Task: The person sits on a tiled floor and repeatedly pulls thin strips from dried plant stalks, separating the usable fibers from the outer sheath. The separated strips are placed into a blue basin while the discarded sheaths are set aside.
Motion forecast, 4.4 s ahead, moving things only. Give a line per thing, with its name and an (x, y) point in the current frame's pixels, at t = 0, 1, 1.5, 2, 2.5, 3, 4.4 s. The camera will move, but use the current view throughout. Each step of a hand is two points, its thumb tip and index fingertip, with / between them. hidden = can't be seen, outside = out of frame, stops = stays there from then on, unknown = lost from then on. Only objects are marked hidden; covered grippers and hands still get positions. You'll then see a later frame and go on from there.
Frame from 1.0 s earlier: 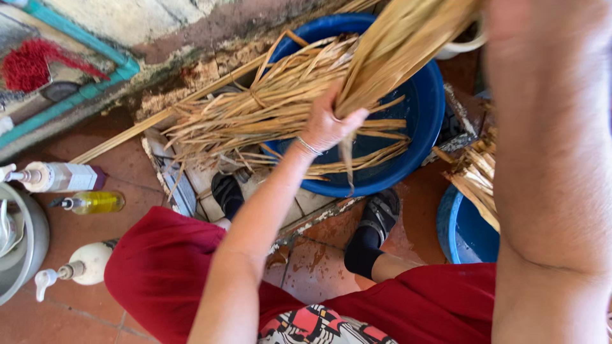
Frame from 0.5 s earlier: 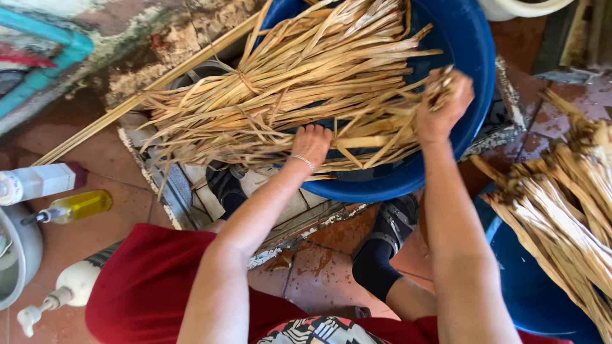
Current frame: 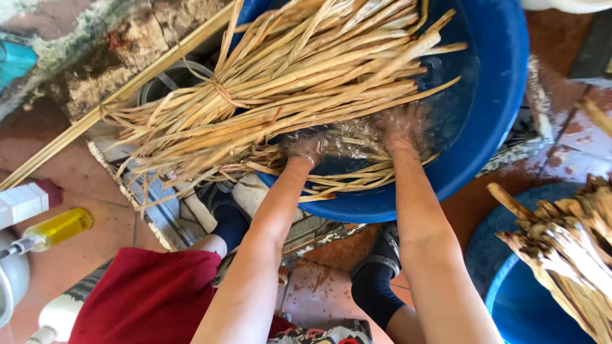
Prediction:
bunch of dried plant stalks: (352, 141) (336, 101) (410, 56) outside outside outside outside
small bunch of thin stalk strips: (359, 179) (359, 179) (359, 179) (359, 179) (359, 179) (359, 179) (345, 135)
left hand: (319, 147)/(320, 134) (376, 27)/(364, 10) unknown
right hand: (386, 125)/(394, 103) (347, 177)/(404, 24) (366, 109)/(399, 45) outside outside outside (386, 108)/(380, 105)

